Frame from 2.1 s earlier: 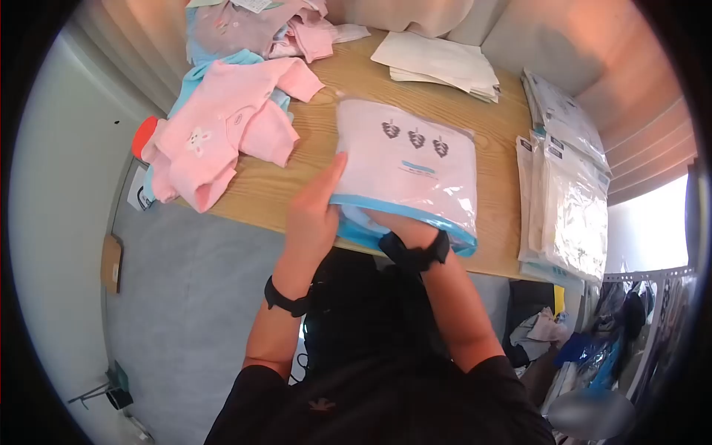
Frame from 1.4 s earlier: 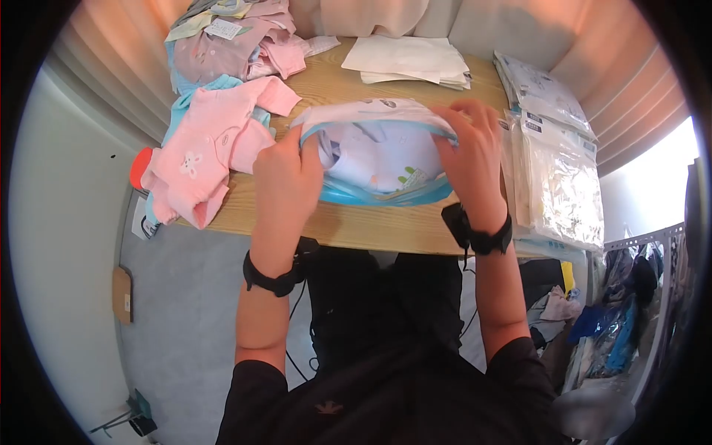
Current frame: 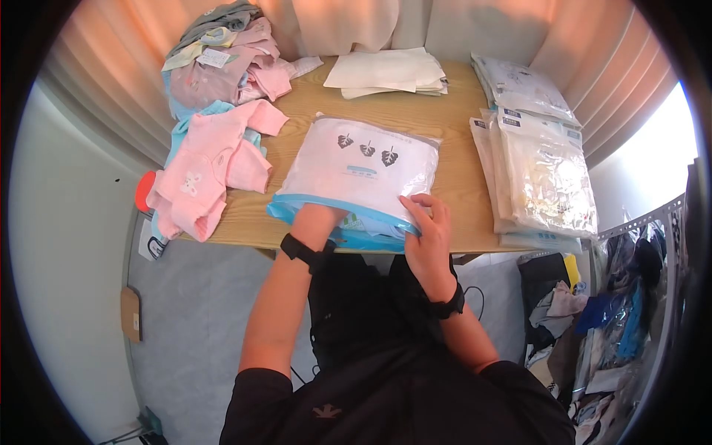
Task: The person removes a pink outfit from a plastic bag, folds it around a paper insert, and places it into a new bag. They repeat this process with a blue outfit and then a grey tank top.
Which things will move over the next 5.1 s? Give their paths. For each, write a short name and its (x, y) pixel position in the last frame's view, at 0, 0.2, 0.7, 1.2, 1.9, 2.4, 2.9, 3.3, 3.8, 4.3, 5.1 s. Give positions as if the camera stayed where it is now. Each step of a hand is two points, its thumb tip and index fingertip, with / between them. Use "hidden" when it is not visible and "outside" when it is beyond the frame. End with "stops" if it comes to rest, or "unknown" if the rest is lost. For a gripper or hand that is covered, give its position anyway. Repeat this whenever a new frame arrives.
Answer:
plastic bag with blue zip edge: (362, 180) (361, 181) (360, 171) (364, 179) (385, 171) (386, 167) (380, 165) (384, 162) (378, 165) (361, 159) (357, 156)
light blue printed outfit: (367, 222) (376, 223) (383, 202) (384, 211) (378, 183) (379, 182) (375, 178) (384, 170) (375, 178) (363, 182) (357, 189)
left hand: (359, 176)/(354, 164) (374, 172)/(368, 158) (372, 158)/(367, 144) (392, 157)/(385, 142) (357, 136)/(354, 132) (371, 146)/(376, 129) (364, 138)/(363, 127) (362, 132)/(362, 129) (364, 145)/(361, 136) (346, 131)/(350, 114) (361, 137)/(363, 120)
right hand: (415, 231)/(403, 201) (415, 226)/(417, 193) (376, 226)/(379, 206) (376, 243)/(375, 215) (407, 220)/(405, 203) (410, 218)/(407, 193) (402, 215)/(403, 189) (410, 207)/(406, 184) (396, 215)/(399, 185) (389, 218)/(389, 189) (385, 223)/(376, 204)

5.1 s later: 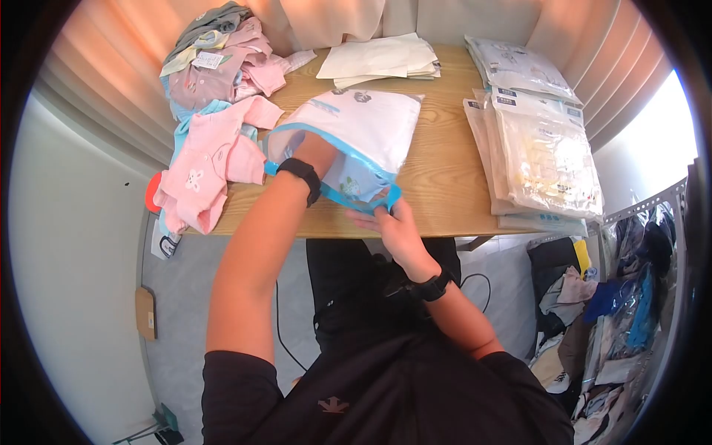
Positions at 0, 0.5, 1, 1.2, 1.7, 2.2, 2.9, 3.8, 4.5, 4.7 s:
plastic bag with blue zip edge: (347, 142) (356, 146) (372, 140) (373, 138) (369, 147) (363, 138) (359, 129) (341, 135) stops
light blue printed outfit: (350, 176) (359, 170) (375, 153) (371, 148) (352, 175) (353, 158) (360, 149) (339, 170) stops
left hand: (352, 124)/(353, 107) (351, 116)/(350, 102) (357, 108)/(356, 104) (342, 114)/(344, 106) (357, 122)/(360, 114) (350, 125)/(357, 113) (362, 96)/(360, 94) (327, 109)/(321, 110) (334, 131)/(329, 118) (334, 133)/(329, 116)
right hand: (376, 207)/(367, 189) (374, 207)/(366, 191) (396, 190)/(389, 174) (398, 187)/(392, 168) (351, 214)/(347, 227) (372, 140)/(366, 111) (388, 130)/(382, 110) (325, 131)/(331, 116) (342, 134)/(344, 125) (337, 133)/(343, 121)

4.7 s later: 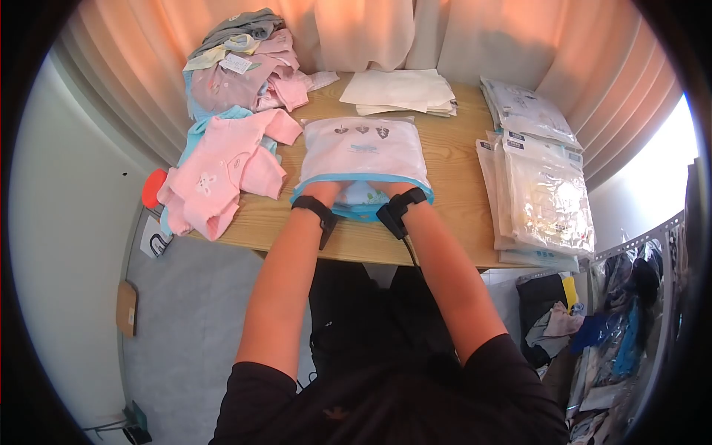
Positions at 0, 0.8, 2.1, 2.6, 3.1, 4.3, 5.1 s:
plastic bag with blue zip edge: (363, 162) (363, 154) (351, 158) (352, 164) (344, 171) (347, 168) (342, 171)
light blue printed outfit: (359, 196) (359, 189) hidden (360, 168) (370, 171) (362, 178) (346, 192)
left hand: (357, 159)/(353, 141) (354, 142)/(343, 132) (339, 199)/(328, 172) (324, 160)/(325, 139) (359, 147)/(359, 143) (358, 139)/(361, 135) (326, 150)/(327, 141)
right hand: (362, 159)/(367, 149) (363, 148)/(366, 139) (334, 182)/(330, 175) (394, 136)/(394, 133) (382, 130)/(380, 124) (389, 137)/(385, 130) (374, 153)/(372, 148)

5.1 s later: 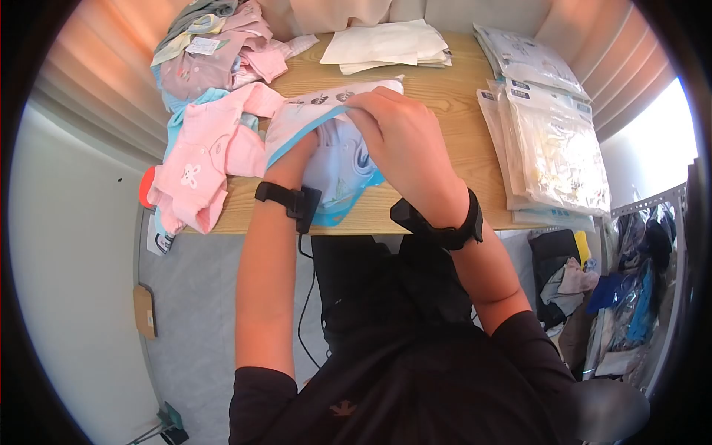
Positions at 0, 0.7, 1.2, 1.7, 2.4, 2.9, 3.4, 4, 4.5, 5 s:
plastic bag with blue zip edge: (328, 139) (321, 135) (330, 172) (334, 176) (334, 178) (341, 173) (440, 43) (542, 56) (532, 51) (530, 51)
left hand: (311, 117)/(311, 107) (318, 112)/(316, 107) (339, 251)/(340, 222) (327, 186)/(310, 141) (332, 160)/(321, 130) (276, 210)/(262, 183) (227, 212)/(238, 170) (329, 169)/(329, 157) (327, 165)/(328, 158) (331, 172)/(331, 166)
right hand: (358, 115)/(355, 110) (362, 122)/(357, 113) (378, 227)/(359, 208) (376, 235)/(350, 216) (344, 176)/(339, 138) (359, 241)/(337, 210) (515, 106)/(517, 103) (545, 59)/(544, 62) (535, 55)/(538, 66) (526, 39)/(526, 30)

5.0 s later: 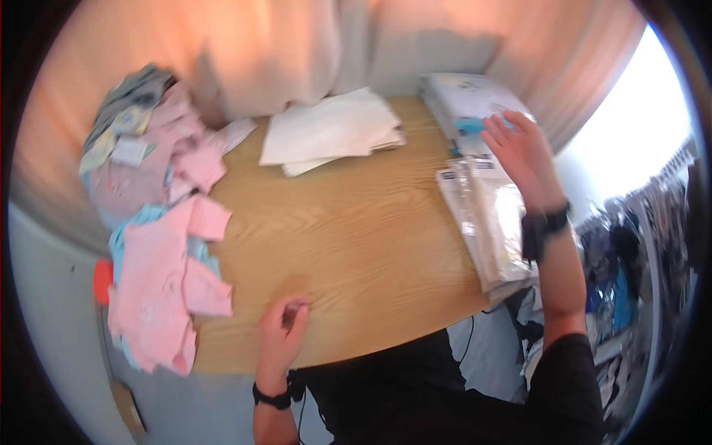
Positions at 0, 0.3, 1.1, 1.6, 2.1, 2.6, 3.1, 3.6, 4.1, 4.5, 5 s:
pink baby top: (154, 284) (154, 284) (154, 280) (148, 273) (201, 343) (322, 367) (299, 340) (328, 342) (322, 298) (322, 298) (327, 332)
white paper insert: (329, 127) (329, 127) (329, 127) (329, 127) (329, 127) (329, 127) (329, 127) (329, 127) (329, 127) (316, 137) (295, 298)
left hand: (304, 308)/(303, 301) (300, 307)/(299, 300) (178, 341)/(162, 318) (123, 343)/(114, 332) (125, 382)/(114, 374) (268, 394)/(283, 372) (210, 380)/(202, 361) (181, 345)/(174, 331) (252, 351)/(231, 334) (243, 357)/(221, 332) (238, 360)/(215, 334)
right hand: (502, 126)/(497, 108) outside outside outside (436, 442)/(463, 432) (331, 402)/(323, 325) (418, 306)/(413, 292) (445, 224)/(438, 195) (370, 158)/(364, 161) (367, 153)/(366, 158) (379, 291)/(384, 300)

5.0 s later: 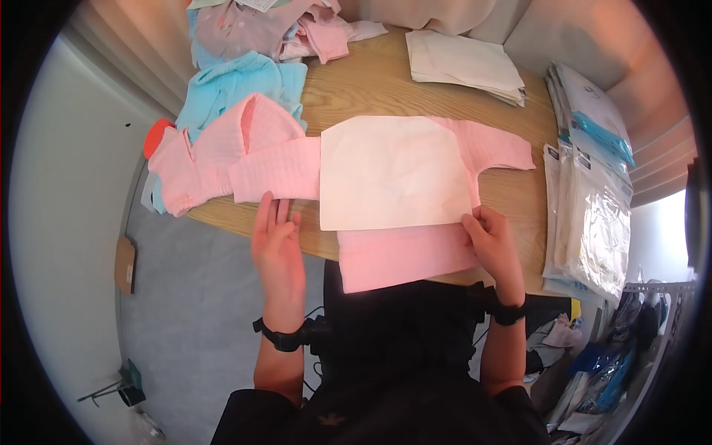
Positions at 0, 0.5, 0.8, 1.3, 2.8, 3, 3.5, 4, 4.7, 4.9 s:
pink baby top: (395, 236) (404, 234) (411, 220) (406, 215) (412, 225) (412, 225) (413, 226) (419, 201) (452, 163) (451, 163)
white paper insert: (394, 175) (411, 187) (432, 211) (432, 211) (432, 211) (432, 211) (432, 211) (429, 212) (444, 112) (440, 112)
left hand: (287, 222)/(272, 190) (324, 230)/(302, 183) (352, 220)/(354, 187) (360, 215)/(353, 187) (366, 280)/(361, 237) (363, 278)/(358, 238) (353, 275)/(358, 248) (345, 229)/(332, 208) (232, 205)/(233, 182) (213, 189)/(212, 171)
right hand: (468, 215)/(466, 228) (475, 210)/(472, 219) (490, 211)/(491, 201) (519, 164)/(513, 158) (460, 286)/(477, 232) (462, 283)/(476, 234) (472, 287)/(477, 257) (466, 246)/(477, 219) (416, 233)/(431, 197) (420, 236)/(433, 199)

